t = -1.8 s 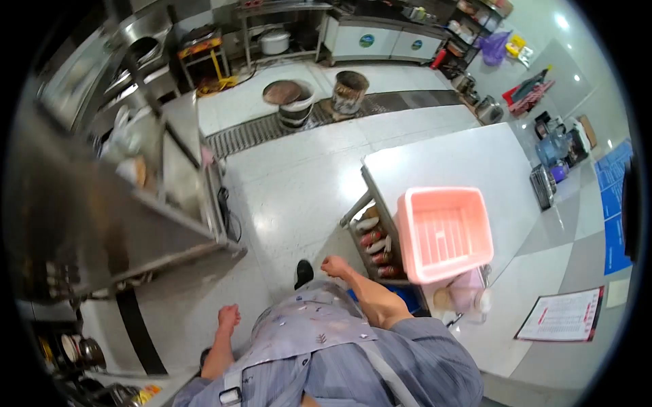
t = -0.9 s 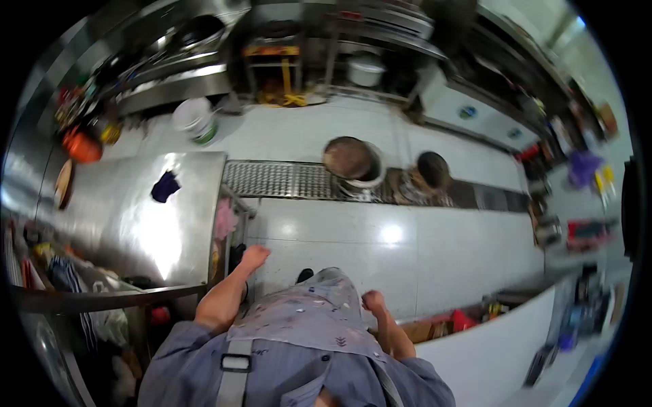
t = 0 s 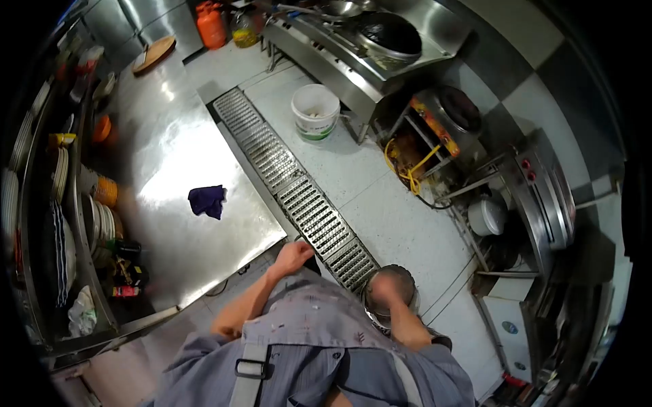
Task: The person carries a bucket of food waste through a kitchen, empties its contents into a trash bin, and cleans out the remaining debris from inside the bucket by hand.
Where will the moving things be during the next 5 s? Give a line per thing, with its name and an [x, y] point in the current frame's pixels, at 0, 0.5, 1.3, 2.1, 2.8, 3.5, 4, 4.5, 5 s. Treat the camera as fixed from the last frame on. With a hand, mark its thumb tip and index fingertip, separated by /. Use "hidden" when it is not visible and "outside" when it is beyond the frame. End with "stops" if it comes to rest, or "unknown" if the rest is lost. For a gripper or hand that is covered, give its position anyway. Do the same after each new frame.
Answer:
white plastic bucket with green label: [316, 112] [316, 112] [316, 112] [295, 159] [320, 275] [230, 380] [180, 387] [135, 375] [113, 363]
left hand: [313, 252]/[309, 252] [311, 183]/[308, 188] [328, 166]/[330, 170] [321, 173]/[322, 181] [353, 280]/[355, 280] [268, 396]/[268, 393] outside [137, 401]/[143, 398] [143, 394]/[149, 390]
right hand: [376, 283]/[376, 284] [358, 173]/[358, 174] [321, 113]/[324, 121] [321, 146]/[320, 150] [336, 244]/[338, 243] [217, 318]/[229, 314] [200, 404]/outside [143, 392]/[136, 389] [98, 377]/[95, 370]

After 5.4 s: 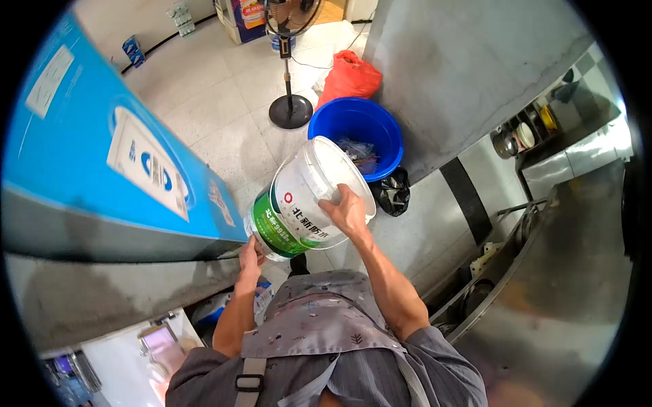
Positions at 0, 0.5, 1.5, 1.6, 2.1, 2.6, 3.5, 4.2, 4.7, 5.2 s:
white plastic bucket with green label: [309, 199] [337, 112] [364, 111] [371, 103] [380, 96] [386, 93] [367, 86] [269, 88] [225, 64] [253, 75]
translucent plastic bag: hidden hidden hidden hidden hidden hidden hidden [255, 85] [214, 60] [246, 66]
left hand: [253, 235]/[258, 238] [291, 128]/[285, 128] [395, 100]/[389, 91] [398, 99]/[393, 88] [408, 94]/[404, 81] [427, 95]/[425, 80] [373, 78]/[361, 70] [230, 143]/[249, 143] [197, 108]/[214, 105] [215, 116]/[224, 132]
right hand: [323, 203]/[336, 192] [371, 107]/[381, 106] [390, 139]/[381, 148] [400, 128]/[390, 131] [406, 132]/[397, 134] [408, 136]/[399, 141] [399, 115]/[397, 118] [276, 99]/[272, 85] [233, 74]/[226, 65] [248, 71]/[247, 60]

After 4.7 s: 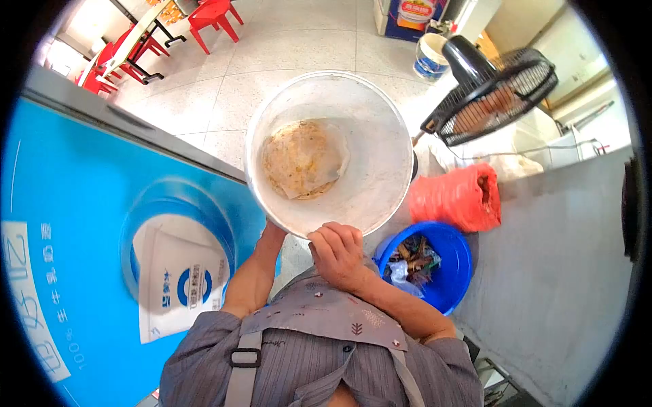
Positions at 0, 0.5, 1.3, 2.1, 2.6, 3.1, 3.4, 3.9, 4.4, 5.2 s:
white plastic bucket with green label: [329, 155] [365, 162] [402, 231] [413, 244] [403, 237] [399, 237] [405, 240] [420, 251] [433, 265] [440, 272]
translucent plastic bag: [309, 158] [360, 161] [394, 219] [395, 214] [455, 247] [484, 304] [483, 310] stops
small green bottle cap: hidden hidden hidden [403, 232] [390, 234] [383, 232] [388, 238] hidden hidden hidden
left hand: [266, 186]/[293, 181] [293, 178]/[296, 194] [364, 229]/[360, 215] [373, 232]/[378, 210] [371, 220]/[372, 203] [374, 220]/[374, 203] [385, 230]/[381, 213] [422, 253]/[407, 247] [411, 263]/[410, 244] [435, 301]/[442, 279]
right hand: [317, 250]/[313, 234] [353, 202]/[360, 186] [381, 248]/[382, 248] [394, 221]/[394, 219] [442, 264]/[443, 261] [474, 325]/[472, 324] [452, 323]/[453, 324] [395, 268]/[422, 263] [439, 300]/[435, 298] [444, 308]/[441, 302]

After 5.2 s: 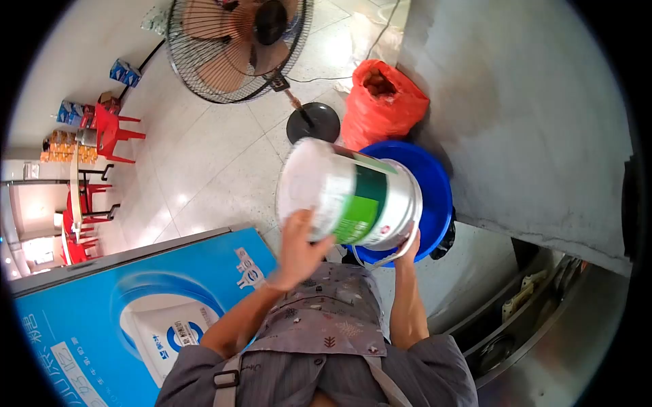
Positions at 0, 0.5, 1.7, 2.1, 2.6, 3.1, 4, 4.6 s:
white plastic bucket with green label: [349, 196] [242, 181] [229, 166] [205, 169] [161, 150] [261, 146] [161, 134] [131, 135]
small green bottle cap: hidden [243, 206] hidden hidden hidden hidden [156, 139] [129, 151]
left hand: [329, 236]/[316, 209] [210, 233]/[229, 229] [187, 191]/[194, 192] [161, 180]/[167, 172] [102, 196]/[97, 177] [107, 151]/[106, 123] [136, 161]/[156, 164] [110, 147]/[116, 133]
right hand: [413, 224]/[409, 219] [217, 232]/[211, 219] [225, 183]/[230, 168] [244, 194]/[264, 192] [245, 229]/[247, 217] [240, 204]/[253, 201] [106, 201]/[101, 181] [114, 188]/[109, 174]

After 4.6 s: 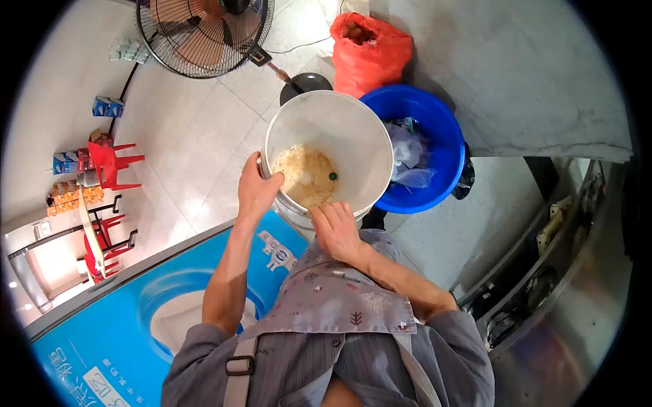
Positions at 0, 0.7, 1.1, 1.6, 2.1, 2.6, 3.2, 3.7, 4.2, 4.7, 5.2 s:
white plastic bucket with green label: [327, 158] [322, 179] [333, 172] [314, 174] [267, 174] [244, 148] [208, 135] [245, 78] [251, 64] [241, 38] [241, 38]
small green bottle cap: [333, 176] hidden hidden [299, 182] hidden hidden hidden hidden hidden hidden hidden
left hand: [280, 175]/[264, 156] [269, 202]/[261, 162] [270, 205]/[262, 157] [261, 178]/[256, 147] [218, 179]/[206, 165] [181, 170]/[173, 166] [154, 156]/[150, 165] [191, 157]/[194, 163] [164, 89]/[166, 93] [176, 98]/[178, 103] [184, 62]/[185, 64]
right hand: [318, 223]/[312, 209] [307, 157]/[308, 153] [295, 139]/[298, 136] [303, 178]/[305, 181] [390, 192]/[389, 202] [254, 154]/[261, 162] [200, 128]/[203, 134] [223, 79]/[227, 79] [230, 53]/[236, 55] [219, 52]/[222, 53] [221, 85]/[226, 90]

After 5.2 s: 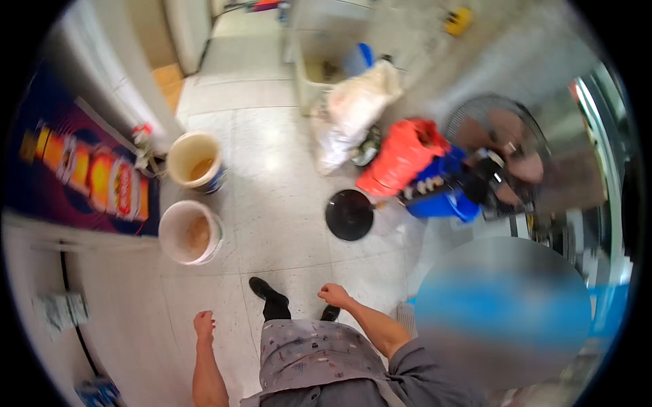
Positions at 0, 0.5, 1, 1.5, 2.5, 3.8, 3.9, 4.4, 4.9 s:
left hand: [212, 313]/[212, 313] [333, 300]/[328, 298] [379, 274]/[378, 269] [469, 219]/[465, 220] [506, 209]/[504, 209] [547, 231]/[545, 229] [548, 230]/[546, 229] [552, 215]/[551, 215] [546, 204]/[544, 205]
right hand: [319, 294]/[323, 293] [415, 325]/[413, 330] [461, 283]/[459, 285] [487, 261]/[485, 263] [518, 253]/[516, 255] [539, 250]/[538, 251] [541, 248]/[540, 249] [546, 240]/[545, 240] [551, 210]/[550, 210]

